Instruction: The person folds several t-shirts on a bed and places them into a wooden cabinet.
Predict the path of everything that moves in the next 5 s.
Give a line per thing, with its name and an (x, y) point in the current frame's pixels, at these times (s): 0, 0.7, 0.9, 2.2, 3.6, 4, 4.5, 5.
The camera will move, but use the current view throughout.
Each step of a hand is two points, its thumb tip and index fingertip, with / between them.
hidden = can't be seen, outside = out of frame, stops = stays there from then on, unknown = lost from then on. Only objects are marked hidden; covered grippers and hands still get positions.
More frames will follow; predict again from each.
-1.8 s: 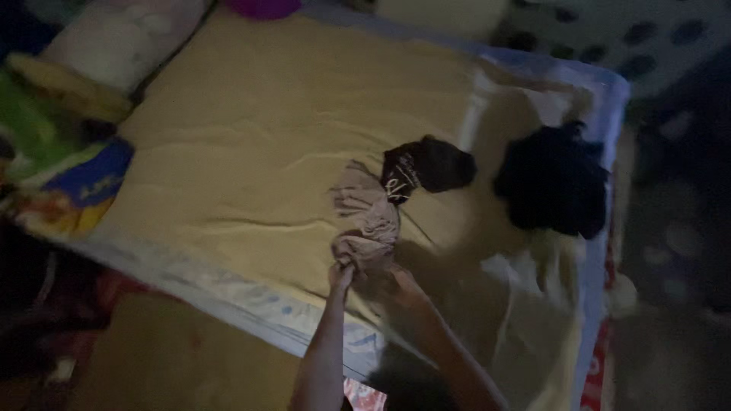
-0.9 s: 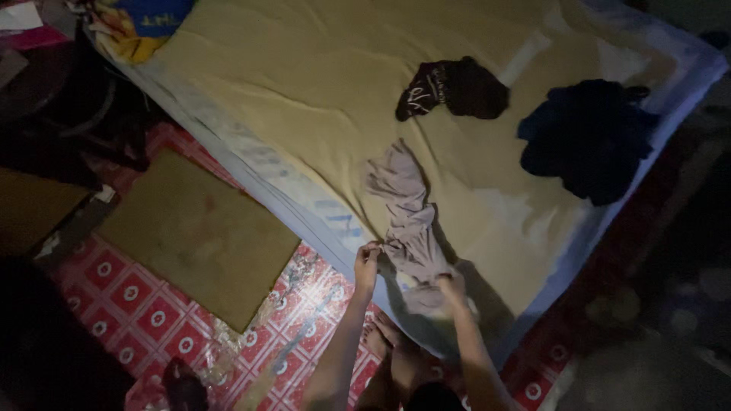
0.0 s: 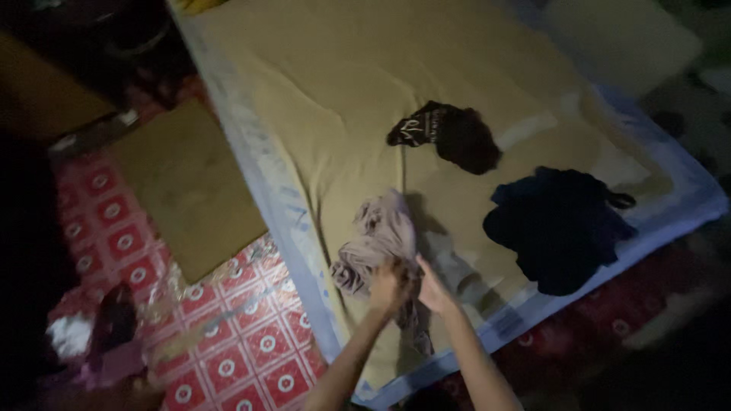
light pink t-shirt: (383, 253) (381, 256) (368, 262) (384, 202) (385, 223) (378, 233) (376, 227) (381, 223)
left hand: (409, 283)/(405, 267) (381, 243)/(370, 232) (357, 240)/(356, 233) (349, 149)/(337, 123) (311, 210)/(311, 210) (346, 164)/(345, 159) (331, 130)/(333, 126) (324, 106)/(322, 100)
right hand: (420, 258)/(410, 264) (392, 259)/(389, 260) (376, 256)/(368, 242) (435, 143)/(450, 127) (441, 232)/(446, 228) (422, 184)/(424, 173) (448, 178)/(457, 166) (458, 146)/(470, 158)

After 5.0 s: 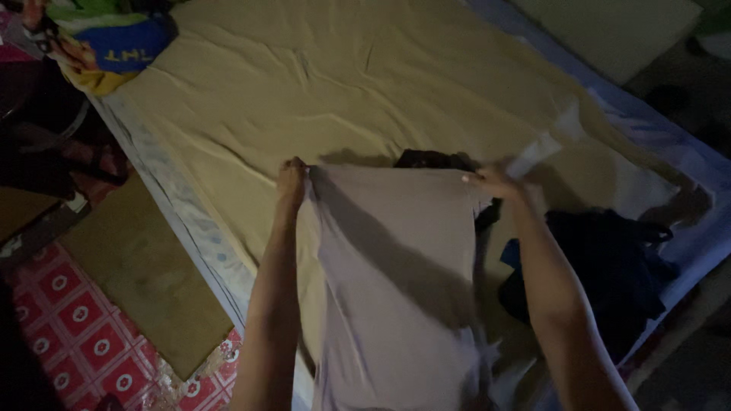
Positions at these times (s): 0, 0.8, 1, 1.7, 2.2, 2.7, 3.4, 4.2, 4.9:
light pink t-shirt: (397, 283) (403, 274) (395, 270) (385, 275) (374, 273) (376, 269) (384, 265) (380, 272) (383, 267)
left hand: (301, 167)/(297, 161) (357, 216)/(353, 208) (442, 303)/(440, 294) (436, 339)/(425, 333) (429, 349)/(412, 338) (416, 351)/(419, 350) (389, 350)/(375, 343) (333, 392)/(329, 397) (330, 321)/(317, 310)
right hand: (461, 179)/(476, 186) (470, 167)/(489, 162) (470, 174)/(484, 166) (456, 147)/(460, 150) (409, 193)/(410, 182) outside/(421, 404) (455, 392)/(454, 383) (451, 394)/(446, 382) (286, 241)/(301, 230)

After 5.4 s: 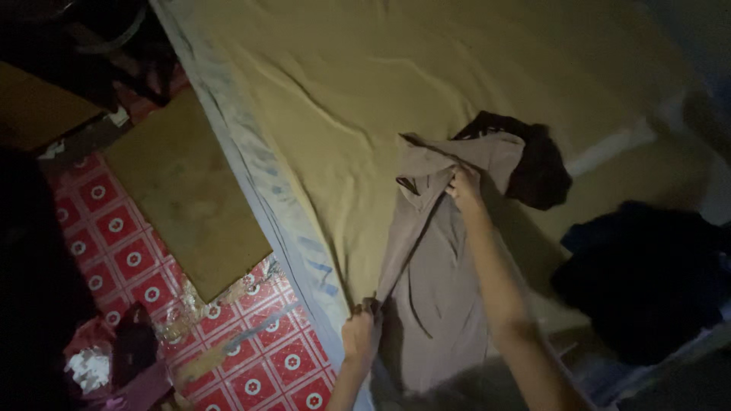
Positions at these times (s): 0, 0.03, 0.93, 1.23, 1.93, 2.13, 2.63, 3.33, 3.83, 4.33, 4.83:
light pink t-shirt: (434, 263) (437, 265) (445, 250) (448, 239) (438, 240) (439, 251) (442, 227) (440, 208) (440, 236) (439, 240) (446, 209)
left hand: (381, 310)/(369, 302) (382, 315)/(373, 308) (433, 362)/(425, 339) (412, 357)/(409, 339) (392, 361)/(411, 347) (397, 381)/(411, 375) (407, 230)/(402, 229) (403, 221)/(398, 224) (396, 311)/(395, 301) (385, 315)/(376, 293) (403, 218)/(400, 224)
right hand: (454, 162)/(452, 158) (457, 164)/(456, 160) (460, 146)/(466, 158) (464, 306)/(466, 301) (470, 360)/(449, 346) (460, 378)/(442, 365) (473, 236)/(474, 239) (470, 219)/(473, 220) (475, 321)/(470, 318) (478, 330)/(482, 299) (487, 222)/(489, 228)

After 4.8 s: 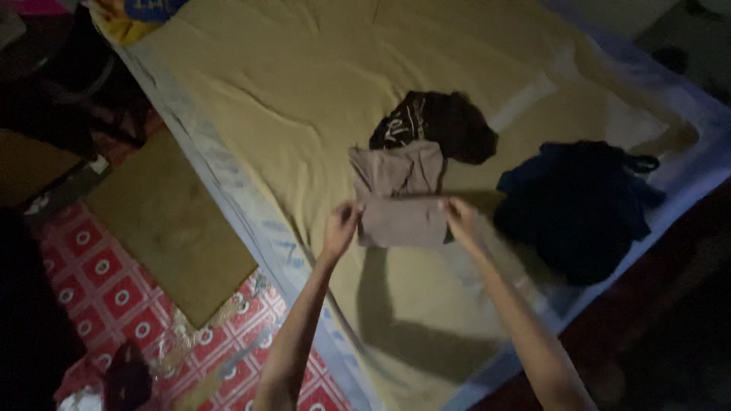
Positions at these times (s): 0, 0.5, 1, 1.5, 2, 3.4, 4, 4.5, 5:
light pink t-shirt: (400, 196) (401, 175) (399, 246) (391, 254) (357, 331) outside outside outside outside
left hand: (357, 210)/(358, 216) (397, 213)/(389, 184) (335, 252)/(362, 242) (374, 268)/(379, 266) (299, 368)/(306, 356) outside outside outside outside
right hand: (441, 205)/(447, 212) (419, 192)/(445, 185) (357, 291)/(357, 238) (432, 279)/(414, 308) (386, 311)/(377, 306) (33, 343)/(44, 343) outside outside outside

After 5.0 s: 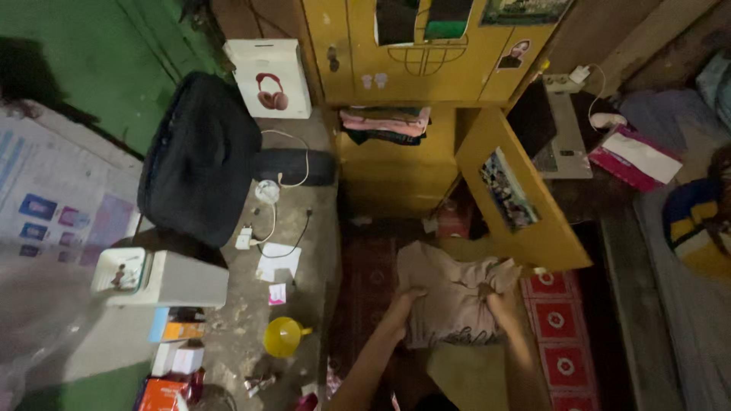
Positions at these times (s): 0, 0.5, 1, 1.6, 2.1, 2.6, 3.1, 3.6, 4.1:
light pink t-shirt: (451, 295) (403, 164) hidden hidden hidden hidden hidden hidden hidden
left hand: (425, 289)/(426, 286) (368, 151)/(371, 150) (350, 102)/(342, 101) (420, 237)/(417, 225) outside outside outside outside outside
right hand: (482, 285)/(496, 266) (443, 164)/(444, 167) (436, 99)/(439, 98) (483, 252)/(501, 233) outside outside outside outside outside

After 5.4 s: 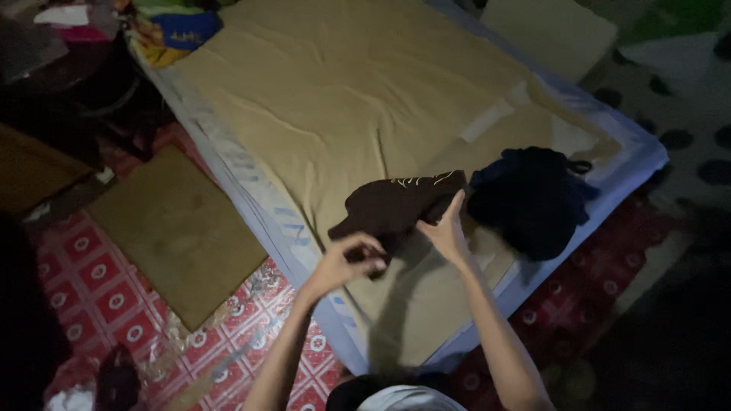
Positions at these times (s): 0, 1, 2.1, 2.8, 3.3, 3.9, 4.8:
dark brown printed t-shirt: (397, 208) (386, 225) (390, 171) (395, 170) (391, 188) (394, 187) (390, 192)
left hand: (380, 265)/(379, 254) (290, 207)/(284, 213) (359, 196)/(351, 187) (364, 233)/(357, 235) (343, 258)/(321, 247) (345, 278)/(343, 270) (340, 290)/(334, 273)
right hand: (417, 223)/(463, 193) (480, 240)/(484, 221) (416, 213)/(430, 204) (416, 268)/(423, 252) (471, 256)/(472, 254) (374, 283)/(376, 263) (408, 291)/(411, 268)

